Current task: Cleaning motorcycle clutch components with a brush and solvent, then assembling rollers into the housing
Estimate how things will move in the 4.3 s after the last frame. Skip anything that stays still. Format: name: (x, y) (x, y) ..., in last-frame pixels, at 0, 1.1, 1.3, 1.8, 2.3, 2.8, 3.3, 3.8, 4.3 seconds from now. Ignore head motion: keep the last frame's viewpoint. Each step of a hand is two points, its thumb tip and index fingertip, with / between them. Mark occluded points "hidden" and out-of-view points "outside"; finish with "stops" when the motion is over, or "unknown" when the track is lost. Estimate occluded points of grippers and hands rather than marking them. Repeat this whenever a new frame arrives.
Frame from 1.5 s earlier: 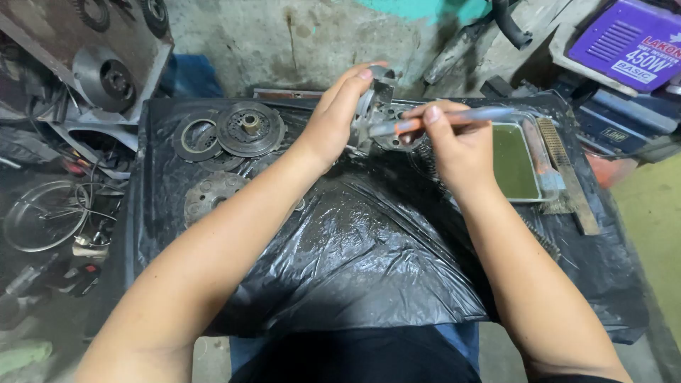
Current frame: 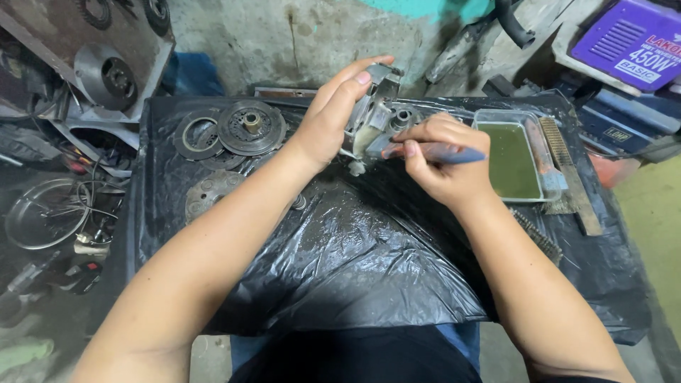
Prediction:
round perforated metal clutch housing: (371, 113) (370, 109) (375, 125) (377, 122) (371, 112) (366, 138) (367, 146) (357, 139) (356, 138)
orange-handled paintbrush: (417, 150) (431, 140) (449, 115) (435, 142) (455, 125) (488, 102) (495, 110) (479, 112) (478, 113)
left hand: (366, 75)/(394, 61) (358, 66)/(394, 60) (374, 77)/(406, 82) (362, 78)/(403, 72) (349, 78)/(384, 54) (335, 105)/(386, 86) (343, 116)/(378, 89) (329, 111)/(363, 83) (326, 109)/(365, 83)
right hand: (407, 139)/(399, 143) (420, 130)/(407, 131) (451, 102)/(433, 110) (437, 139)/(418, 128) (452, 112)/(434, 117) (509, 89)/(489, 98) (517, 88)/(490, 102) (494, 90)/(476, 104) (486, 94)/(467, 108)

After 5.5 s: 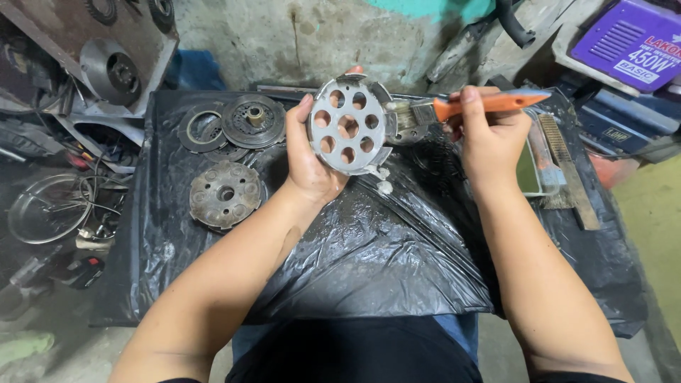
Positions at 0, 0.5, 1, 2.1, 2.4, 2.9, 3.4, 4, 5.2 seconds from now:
round perforated metal clutch housing: (350, 124) (351, 125) (337, 116) (357, 128) (360, 135) (361, 137) (362, 137) (362, 138) (338, 120)
orange-handled paintbrush: (468, 106) (452, 113) (445, 122) (445, 128) (434, 120) (420, 137) (430, 145) (443, 135) (430, 139)
left hand: (310, 89)/(355, 72) (309, 83)/(348, 88) (292, 74)/(327, 85) (328, 100)/(362, 78) (332, 104)/(366, 79) (334, 106)/(367, 82) (335, 106)/(367, 80) (338, 110)/(369, 82) (292, 95)/(328, 83)
right hand: (469, 89)/(456, 99) (445, 101)/(430, 111) (447, 106)/(435, 121) (449, 112)/(433, 122) (448, 117)/(431, 109) (427, 136)/(413, 128) (431, 138)/(419, 141) (451, 117)/(431, 129) (425, 125)/(414, 133)

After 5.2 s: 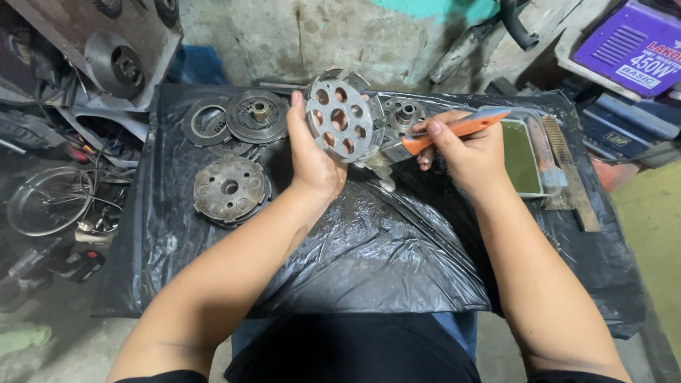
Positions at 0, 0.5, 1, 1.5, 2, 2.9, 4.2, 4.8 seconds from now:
round perforated metal clutch housing: (344, 116) (356, 124) (379, 141) (372, 204) (375, 211) (380, 247) (373, 281) (373, 211)
orange-handled paintbrush: (436, 136) (462, 119) (561, 77) (552, 87) (549, 102) (521, 119) stops
small stack of metal ring rollers: hidden hidden (297, 184) (297, 184) (297, 184) (297, 184) (310, 166) (390, 163)
left hand: (299, 90)/(335, 79) (311, 84)/(359, 74) (334, 100)/(389, 109) (335, 153)/(397, 165) (338, 159)/(403, 185) (353, 169)/(430, 225) (385, 194)/(407, 268) (330, 157)/(396, 171)
right hand: (431, 123)/(419, 131) (466, 100)/(451, 113) (578, 53)/(559, 72) (559, 62)/(556, 84) (569, 72)/(571, 86) (401, 129)/(403, 108) (309, 179)/(297, 162) (385, 182)/(373, 156)

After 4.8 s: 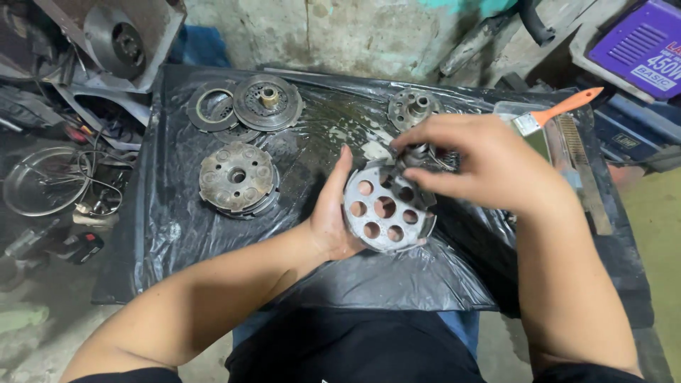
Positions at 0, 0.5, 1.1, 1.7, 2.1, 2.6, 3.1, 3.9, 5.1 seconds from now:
round perforated metal clutch housing: (388, 206) (385, 205) (383, 200) (375, 190) (373, 188) (371, 186) (371, 184) stops
small stack of metal ring rollers: (413, 157) (393, 173) (411, 159) (399, 170) (397, 171) (393, 169) (395, 167) (395, 168) (398, 179)
left hand: (346, 149)/(414, 166) (343, 147)/(402, 163) (344, 147)/(405, 156) (332, 141)/(390, 145) (332, 139)/(386, 141) (333, 123)/(388, 130) (336, 123)/(387, 130) (329, 130)/(381, 133) (332, 127)/(380, 134)
right hand: (407, 178)/(395, 150) (387, 192)/(381, 164) (395, 181)/(395, 150) (390, 189)/(389, 163) (386, 184)/(388, 166) (386, 178)/(388, 165) (388, 173)/(389, 160) (383, 185)/(382, 162) (380, 194)/(386, 172)

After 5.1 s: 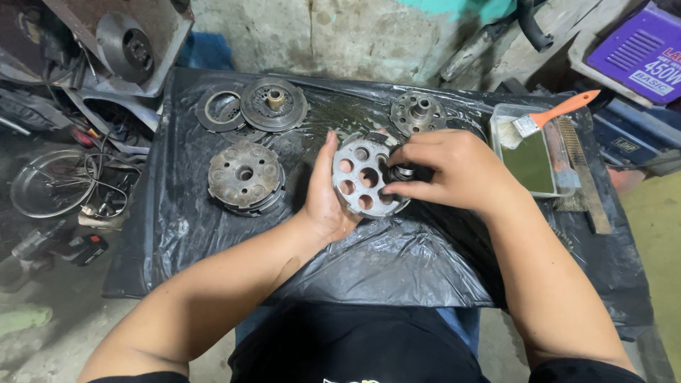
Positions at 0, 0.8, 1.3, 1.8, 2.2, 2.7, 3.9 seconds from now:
small stack of metal ring rollers: (401, 173) (410, 161) (397, 184) (394, 181) (393, 189) stops
right hand: (384, 188)/(390, 167) (390, 176)/(394, 153) (377, 207)/(385, 182) (377, 195)/(389, 177) (387, 182)/(393, 179) (389, 196)/(388, 187) (384, 195)/(386, 190)

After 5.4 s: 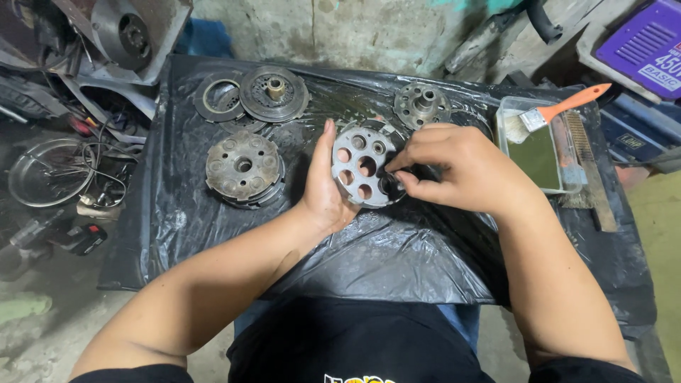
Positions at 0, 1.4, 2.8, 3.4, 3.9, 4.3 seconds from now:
small stack of metal ring rollers: (394, 181) (395, 190) (375, 162) (359, 186) stops
left hand: (335, 111)/(381, 121) (350, 121)/(390, 139) (344, 130)/(388, 126) (346, 130)/(386, 126) (344, 130)/(383, 125) (341, 141)/(377, 140)
right hand: (395, 177)/(396, 174) (392, 201)/(389, 189) (372, 173)/(371, 154) (365, 190)/(357, 187) (362, 195)/(367, 193) (375, 193)/(379, 191)

